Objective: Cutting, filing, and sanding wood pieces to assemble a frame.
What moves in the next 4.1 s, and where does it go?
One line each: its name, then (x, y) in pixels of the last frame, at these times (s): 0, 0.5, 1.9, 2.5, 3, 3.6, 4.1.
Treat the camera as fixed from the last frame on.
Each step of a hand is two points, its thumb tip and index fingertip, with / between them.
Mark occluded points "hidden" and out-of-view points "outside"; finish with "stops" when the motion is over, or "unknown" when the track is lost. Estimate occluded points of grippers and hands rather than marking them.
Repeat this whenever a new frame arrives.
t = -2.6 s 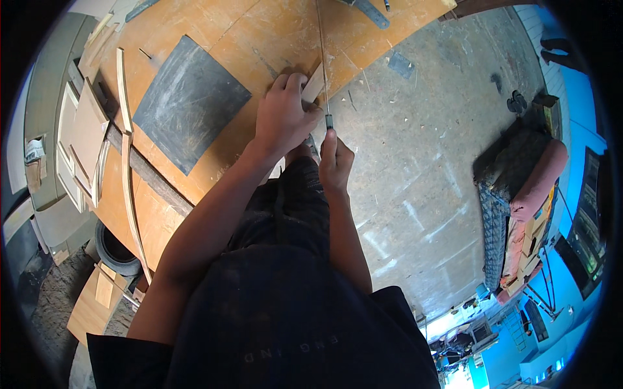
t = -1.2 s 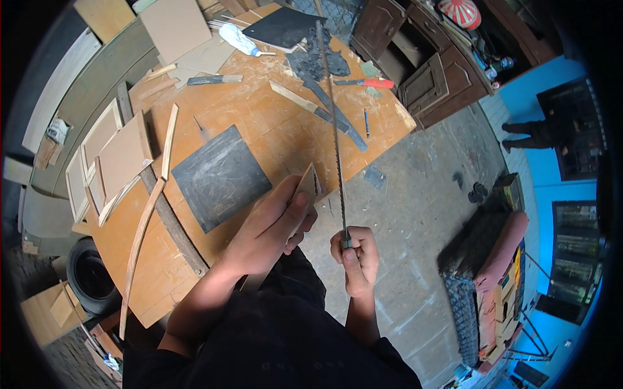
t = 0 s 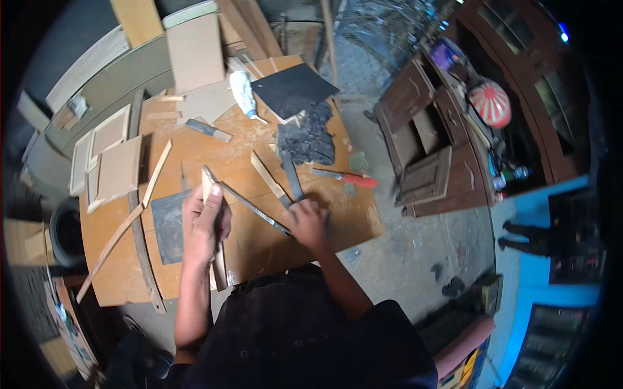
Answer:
pale wood strip with mitred end: (214, 233) (236, 236) (252, 267) (253, 265) (246, 262) (254, 270) (254, 268)
narrow hand saw with dark handle: (261, 214) (261, 214) (245, 296) (242, 293) (243, 286) (243, 282) (240, 289)
left hand: (213, 182)/(220, 200) (232, 167)/(241, 183) (251, 274)/(257, 259) (246, 270)/(255, 258) (246, 272)/(259, 258) (245, 275)/(258, 260) (247, 270)/(260, 258)
right hand: (289, 212)/(297, 208) (347, 185)/(349, 173) (255, 298)/(256, 301) (237, 299)/(237, 300) (239, 297)/(238, 298) (238, 292)/(238, 295) (239, 298)/(235, 298)

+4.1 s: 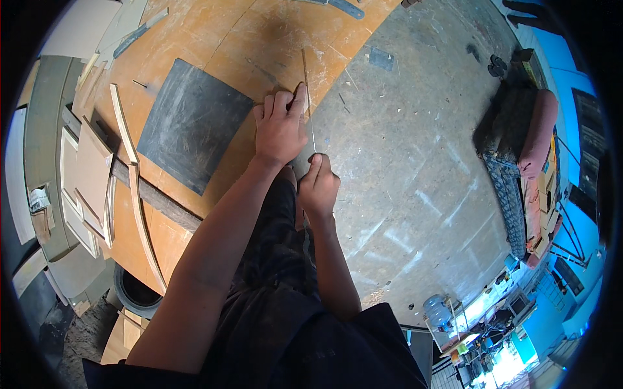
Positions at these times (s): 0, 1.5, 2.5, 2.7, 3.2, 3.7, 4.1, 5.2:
narrow hand saw with dark handle: (311, 112) (306, 111) (307, 111) (306, 116) (310, 124) (308, 101) (306, 98) (310, 121)
right hand: (316, 156)/(311, 162) (311, 155)/(310, 159) (311, 150)/(308, 155) (311, 160)/(309, 164) (312, 165)/(309, 170) (310, 146)/(309, 154) (311, 142)/(308, 149) (314, 158)/(311, 164)

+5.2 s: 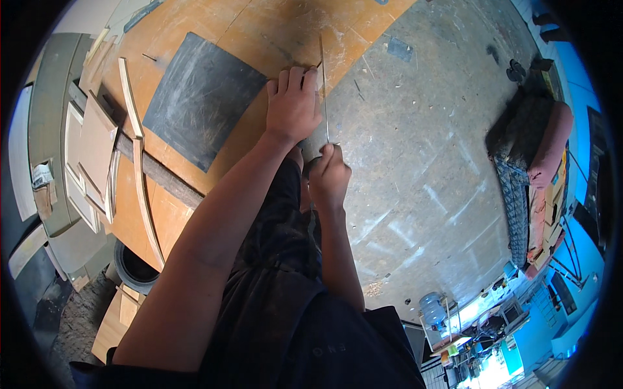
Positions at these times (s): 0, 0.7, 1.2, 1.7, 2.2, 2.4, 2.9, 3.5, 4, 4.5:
narrow hand saw with dark handle: (325, 99) (323, 106) (325, 88) (329, 119) (332, 73) (333, 98) (333, 114) (331, 95) (331, 91) (330, 105)
left hand: (312, 93)/(312, 71) (313, 90)/(312, 68) (313, 88)/(312, 66) (316, 92)/(318, 71) (320, 98)/(324, 77) stops
right hand: (325, 141)/(321, 146) (329, 156)/(325, 160) (336, 144)/(327, 154) (334, 176)/(327, 189) (333, 132)/(324, 145) (332, 156)/(325, 168) (335, 165)/(323, 183) (329, 150)/(320, 163) (329, 149)/(319, 162) (331, 156)/(320, 172)

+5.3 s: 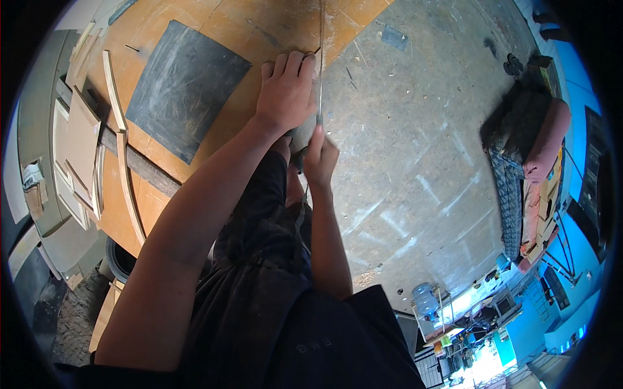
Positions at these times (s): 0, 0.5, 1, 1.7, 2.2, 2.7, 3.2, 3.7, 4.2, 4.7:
narrow hand saw with dark handle: (321, 68) (320, 56) (319, 52) (322, 112) (322, 112) (321, 95) (323, 91) (321, 70) (323, 62) (331, 45)
right hand: (319, 131)/(309, 143) (319, 119)/(309, 133) (320, 111)/(308, 128) (323, 158)/(310, 176) (321, 158)/(310, 176) (319, 150)/(309, 171) (321, 150)/(307, 164) (323, 130)/(308, 150) (324, 122)/(311, 145) (330, 106)/(315, 132)

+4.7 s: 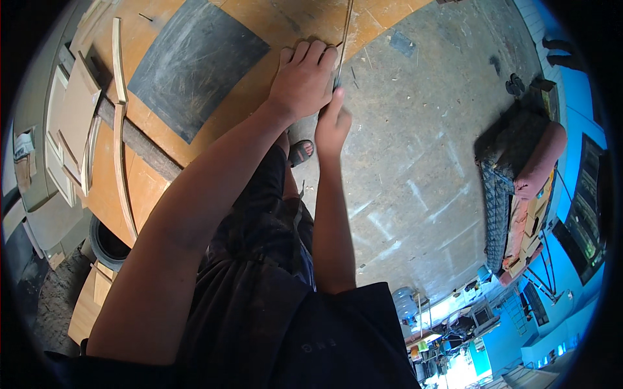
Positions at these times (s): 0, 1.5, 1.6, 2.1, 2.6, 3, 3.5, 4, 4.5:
narrow hand saw with dark handle: (345, 41) (341, 52) (338, 52) (341, 40) (342, 41) (321, 110) (330, 91) (330, 78) (327, 86)
left hand: (325, 76)/(333, 55) (326, 71)/(333, 54) (323, 71)/(329, 54) (324, 67)/(330, 51) (324, 65)/(330, 50) (326, 61)/(329, 48) (325, 57)/(329, 45) (327, 61)/(332, 46) (325, 68)/(331, 54)
right hand: (336, 100)/(317, 124) (330, 113)/(312, 134) (327, 109)/(310, 127) (333, 88)/(317, 108) (333, 91)/(315, 111) (317, 161)/(300, 182) (323, 140)/(305, 158) (322, 133)/(303, 156) (313, 143)/(301, 158)

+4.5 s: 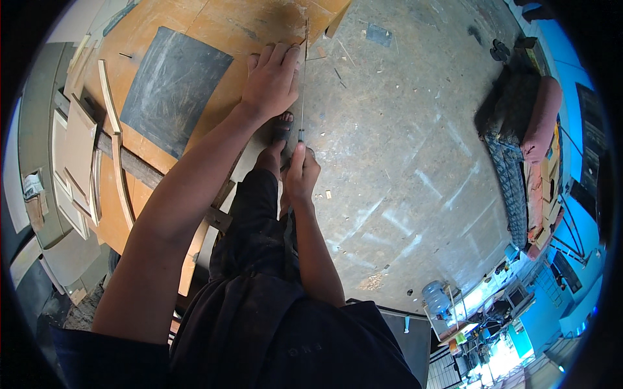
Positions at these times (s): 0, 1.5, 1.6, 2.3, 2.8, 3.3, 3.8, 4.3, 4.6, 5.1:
pale wood strip with mitred end: (301, 54) (305, 56) (307, 55) (301, 60) (304, 60) (306, 58) (301, 56) (303, 57) (306, 61) (287, 46)
narrow hand saw with dark handle: (304, 86) (307, 86) (314, 54) (312, 72) (309, 74) (313, 71) (316, 48) (322, 31) outside hidden
left hand: (296, 67)/(298, 53) (298, 72)/(300, 53) (299, 68)/(302, 51) (296, 68)/(300, 51) (296, 68)/(299, 54) (298, 70)/(301, 58) (298, 70)/(300, 54) (298, 70)/(299, 52) (309, 77)/(304, 49) (287, 44)/(288, 38)
right hand: (301, 143)/(293, 160) (308, 139)/(298, 154) (308, 115)/(299, 132) (307, 124)/(301, 143) (314, 123)/(307, 144) (312, 126)/(306, 144) (312, 102)/(308, 126) (311, 95)/(305, 119) (358, 104)/(348, 129) (322, 26)/(339, 28)

